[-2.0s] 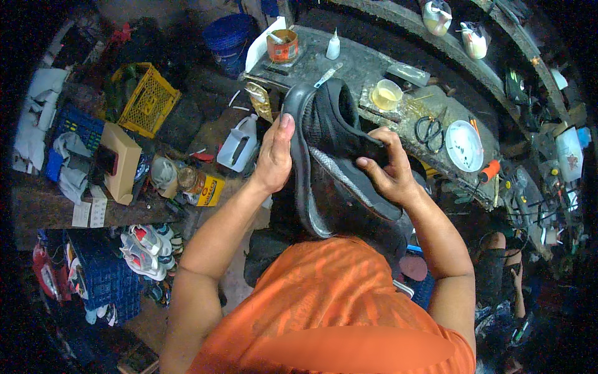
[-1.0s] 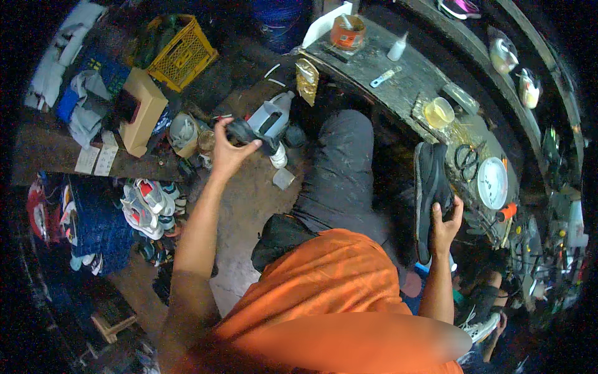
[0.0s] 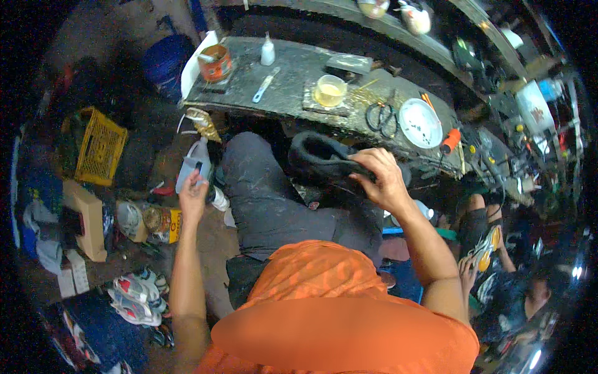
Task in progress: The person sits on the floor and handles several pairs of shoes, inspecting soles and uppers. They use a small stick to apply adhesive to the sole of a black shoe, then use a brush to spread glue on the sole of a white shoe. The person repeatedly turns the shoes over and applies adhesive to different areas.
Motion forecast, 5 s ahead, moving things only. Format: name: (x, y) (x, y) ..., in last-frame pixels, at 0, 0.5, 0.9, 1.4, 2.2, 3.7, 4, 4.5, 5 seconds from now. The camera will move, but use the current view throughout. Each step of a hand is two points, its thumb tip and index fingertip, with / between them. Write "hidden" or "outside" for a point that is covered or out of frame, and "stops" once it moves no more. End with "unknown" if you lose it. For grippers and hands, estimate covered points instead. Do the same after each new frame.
black sneaker upper with white underside: (329, 164) (268, 144) (143, 181) (157, 205) (267, 199) (267, 223) stops
yellowed glue toothbrush: (206, 59) (206, 59) (206, 59) (199, 49) hidden (188, 105) (202, 157) (206, 121) (358, 82)
glue-crusted yellowish plastic bottle: (204, 124) (204, 124) (204, 124) (204, 124) (204, 124) (182, 152) (180, 148) (179, 147) (208, 118)
left hand: (214, 184)/(205, 170) (258, 185)/(237, 156) (136, 200)/(159, 170) (138, 219)/(148, 199) (242, 219)/(225, 198) (168, 179)/(174, 165) (164, 176)/(173, 165) (159, 177)/(165, 167) (217, 202)/(205, 182)
right hand: (355, 177)/(353, 156) (366, 139)/(368, 123) (278, 77)/(278, 70) (202, 47)/(204, 41) (226, 36)/(232, 31) (209, 117)/(210, 115) (220, 153)/(221, 149) (220, 132)/(223, 129) (373, 93)/(371, 88)

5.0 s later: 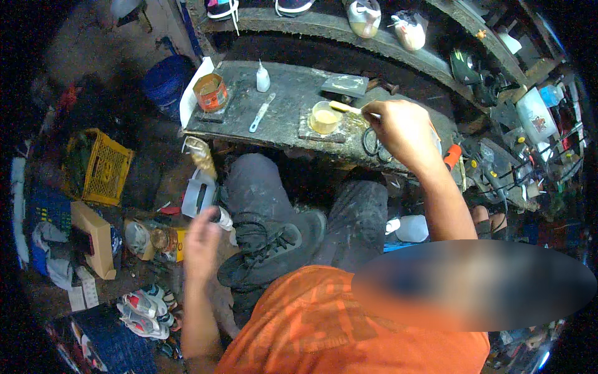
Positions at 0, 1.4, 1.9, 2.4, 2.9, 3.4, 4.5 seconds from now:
black sneaker upper with white underside: (273, 249) (268, 206) (293, 207) (300, 215) (302, 218) (315, 219) (310, 223)
yellowed glue toothbrush: (351, 109) (347, 121) (335, 169) (349, 170) (354, 186) (351, 194) (359, 181)
left hand: (219, 231)/(207, 211) (255, 205)/(251, 161) (298, 243)/(273, 154) (317, 277)/(290, 174) (323, 275)/(292, 173) (341, 282)/(307, 162) (338, 277)/(297, 163)
right hand: (367, 119)/(365, 114) (360, 122)/(356, 123) (353, 192)/(345, 177) (365, 187)/(363, 173) (369, 200)/(367, 186) (346, 194)/(350, 180) (377, 192)/(378, 180)

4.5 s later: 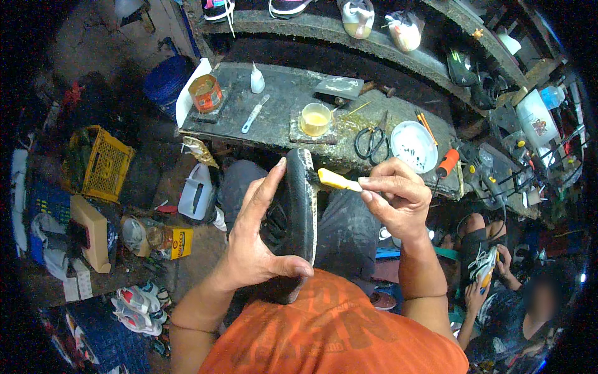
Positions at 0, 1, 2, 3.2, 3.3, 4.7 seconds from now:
black sneaker upper with white underside: (295, 224) (288, 220) (281, 219) (273, 230) (273, 230) (261, 238)
yellowed glue toothbrush: (343, 182) (315, 204) (307, 158) (323, 213) (323, 218) (363, 165)
left hand: (315, 280)/(278, 162) (287, 250)/(272, 159) (284, 273)/(278, 183) (283, 268)/(274, 175) (283, 266)/(274, 175) (241, 254)/(256, 223)
right hand: (362, 194)/(362, 181) (319, 200)/(321, 188) (323, 180)/(322, 168) (343, 210)/(341, 198) (344, 214)/(341, 201) (375, 193)/(369, 181)

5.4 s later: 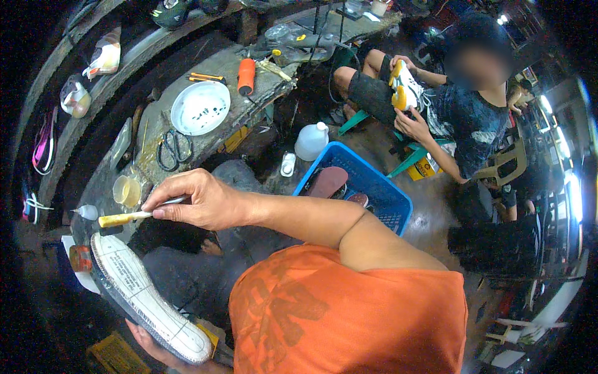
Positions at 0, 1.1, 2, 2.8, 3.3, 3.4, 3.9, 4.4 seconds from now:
black sneaker upper with white underside: (149, 299) (138, 309) (131, 309) (167, 312) (166, 315) (166, 316) (166, 316) (162, 319)
yellowed glue toothbrush: (129, 218) (275, 164) (327, 199) (161, 214) (156, 247) (159, 249) (166, 261) (174, 277)
left hand: (150, 337)/(124, 316) (171, 310)/(153, 297) (172, 306)/(158, 296) (161, 323)/(156, 314) (163, 328)/(155, 315) (162, 327)/(154, 314) (159, 327)/(152, 314) (154, 327)/(148, 314)
right hand: (158, 220)/(147, 211) (285, 180)/(279, 177) (331, 205)/(336, 205) (183, 215)/(165, 211) (178, 243)/(160, 241) (179, 244)/(161, 243) (184, 251)/(162, 253) (191, 260)/(166, 269)

